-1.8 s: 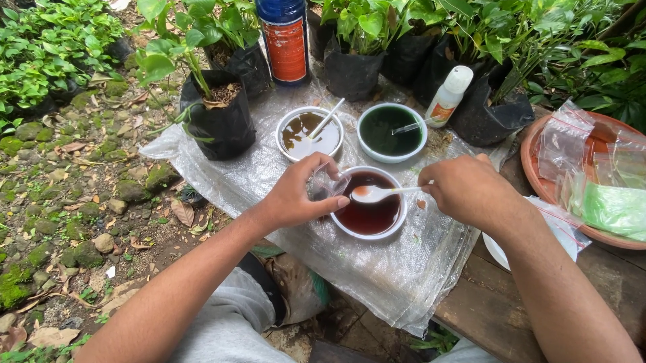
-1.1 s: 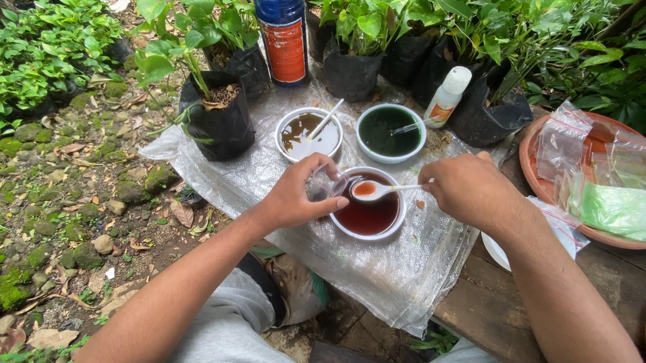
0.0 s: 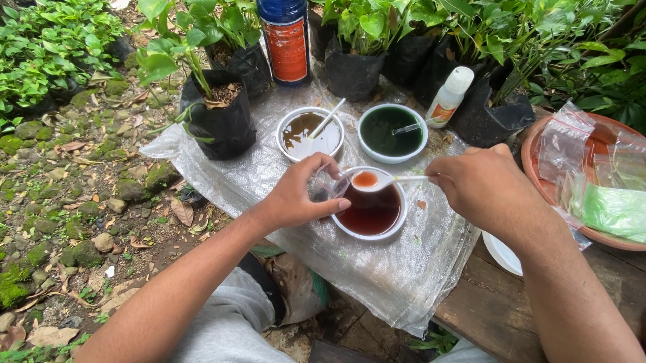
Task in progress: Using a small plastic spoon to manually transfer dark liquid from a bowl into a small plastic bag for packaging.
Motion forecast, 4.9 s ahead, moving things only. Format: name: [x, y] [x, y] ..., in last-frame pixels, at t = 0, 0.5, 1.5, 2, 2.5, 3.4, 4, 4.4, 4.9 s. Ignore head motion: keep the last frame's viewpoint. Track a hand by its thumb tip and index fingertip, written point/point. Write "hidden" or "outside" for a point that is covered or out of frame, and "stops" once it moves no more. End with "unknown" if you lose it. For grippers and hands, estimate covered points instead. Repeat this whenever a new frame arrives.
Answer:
white plastic spoon: [392, 179] [388, 165] [373, 164] [399, 196] [387, 192] [387, 192] [387, 192] [381, 191] [386, 186]
right hand: [435, 175]/[436, 190] [436, 168]/[427, 164] [415, 174]/[409, 170] [438, 199]/[429, 197] [483, 282]/[449, 228] unknown

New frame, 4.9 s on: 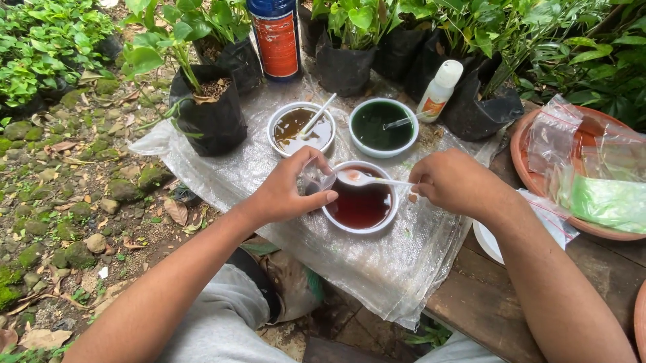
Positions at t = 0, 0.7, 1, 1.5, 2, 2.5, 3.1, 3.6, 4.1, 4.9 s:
white plastic spoon: [376, 180] [379, 179] [381, 179] [383, 179] [385, 179] [389, 178] [393, 169] [361, 162] [353, 173] [399, 190]
left hand: [335, 196]/[323, 169] [333, 204]/[323, 170] [339, 208]/[325, 174] [338, 202]/[324, 171] [338, 202]/[324, 171] [339, 199]/[324, 171] [340, 200]/[325, 173] [344, 200]/[336, 167] [341, 202]/[326, 175] [345, 199]/[329, 175]
right hand: [417, 188]/[411, 185] [420, 185]/[415, 183] [420, 184]/[415, 181] [420, 182]/[417, 179] [421, 181]/[419, 177] [428, 180]/[425, 176] [438, 171]/[428, 167] [408, 171]/[402, 165] [402, 174]/[393, 170] [430, 186]/[425, 180]

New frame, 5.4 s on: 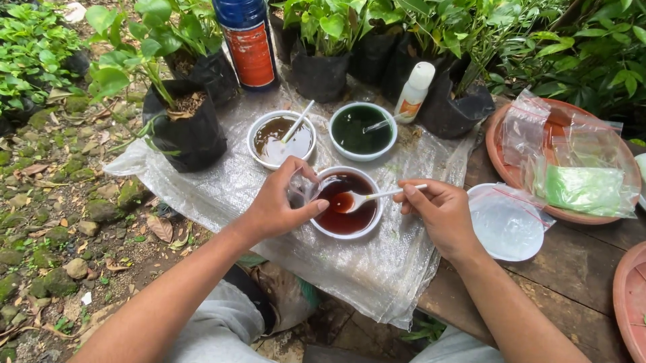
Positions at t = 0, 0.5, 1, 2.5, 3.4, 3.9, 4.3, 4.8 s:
white plastic spoon: [376, 196] [381, 186] [388, 176] [392, 182] [371, 189] [370, 192] [377, 184] [371, 173]
right hand: [405, 185]/[399, 181] [417, 179]/[410, 177] [437, 168]/[426, 165] [408, 169]/[398, 169] [406, 182]/[398, 178] [405, 182]/[398, 179] [417, 176]/[408, 174] [417, 167]/[408, 163]

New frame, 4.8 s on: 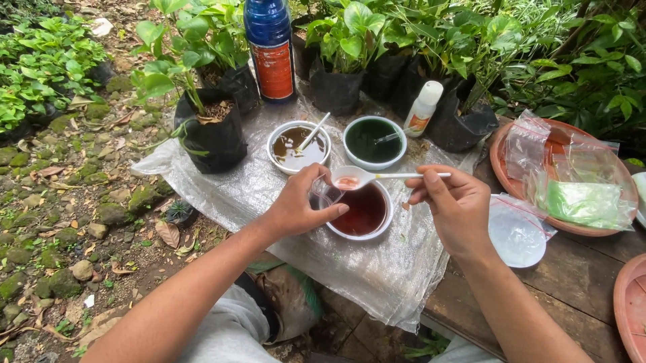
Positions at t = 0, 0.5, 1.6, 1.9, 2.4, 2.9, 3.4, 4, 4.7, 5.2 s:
white plastic spoon: [384, 175] [351, 190] [382, 202] [380, 198] [386, 189] [385, 167] [360, 178] [391, 160] [379, 195] [386, 182]
left hand: [348, 211]/[331, 187] [345, 208]/[329, 187] [341, 201]/[329, 181] [343, 204]/[327, 181] [340, 201]/[330, 185] [340, 203]/[329, 186] [344, 202]/[330, 187] [335, 202]/[326, 185] [335, 213]/[323, 183] [340, 208]/[326, 184]
right hand: [427, 171]/[418, 168] [367, 190]/[356, 185] [411, 203]/[405, 203] [411, 197]/[404, 199] [416, 187]/[414, 188] [420, 175]/[414, 169] [397, 184]/[392, 179] [425, 176]/[420, 168] [413, 197]/[409, 200] [424, 185]/[417, 186]

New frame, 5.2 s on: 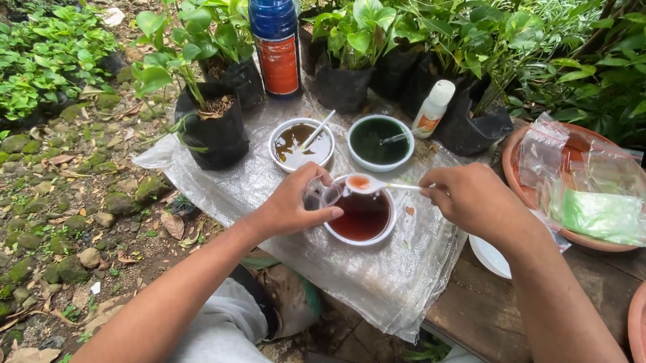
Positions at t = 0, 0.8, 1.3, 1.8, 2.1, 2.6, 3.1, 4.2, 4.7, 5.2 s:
white plastic spoon: [390, 186] [363, 178] [388, 198] [381, 196] [382, 198] [384, 201] [391, 203] [397, 184] [379, 187] [371, 192]
right hand: [429, 190]/[422, 191] [400, 197]/[395, 186] [426, 198]/[424, 205] [418, 200]/[412, 201] [418, 201]/[414, 200] [416, 201]/[411, 201] [416, 200]/[413, 188] [438, 185]/[430, 177] [417, 197]/[410, 185] [413, 206]/[406, 192]

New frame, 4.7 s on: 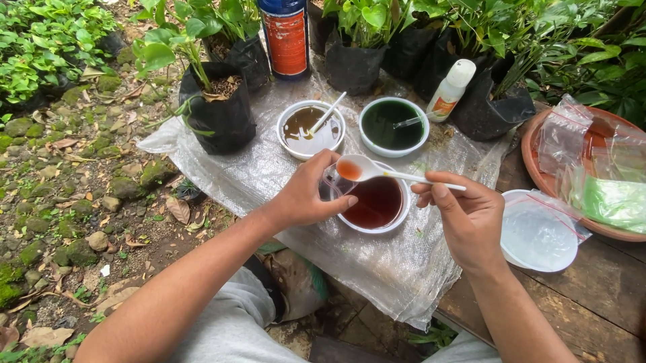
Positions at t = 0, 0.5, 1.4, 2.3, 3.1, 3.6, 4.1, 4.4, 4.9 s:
white plastic spoon: [394, 174] [385, 179] [397, 184] [400, 182] [396, 185] [400, 186] [403, 178] [411, 162] [383, 168]
small clear plastic bag: [336, 183] [334, 183] [332, 182] [333, 180] [320, 178] [309, 177] [325, 176] [333, 172] [333, 175]
left hand: [356, 202]/[347, 173] [355, 202]/[345, 175] [351, 205]/[340, 174] [355, 196]/[343, 172] [343, 192]/[333, 171] [334, 184]/[318, 166] [348, 190]/[335, 167] [352, 189]/[341, 166] [357, 190]/[344, 169]
right hand: [434, 185]/[427, 172] [429, 194]/[422, 180] [435, 178]/[425, 175] [437, 181]/[424, 175] [433, 185]/[421, 179] [440, 180]/[428, 175] [445, 180]/[432, 174] [457, 173]/[444, 165] [419, 180]/[410, 171]

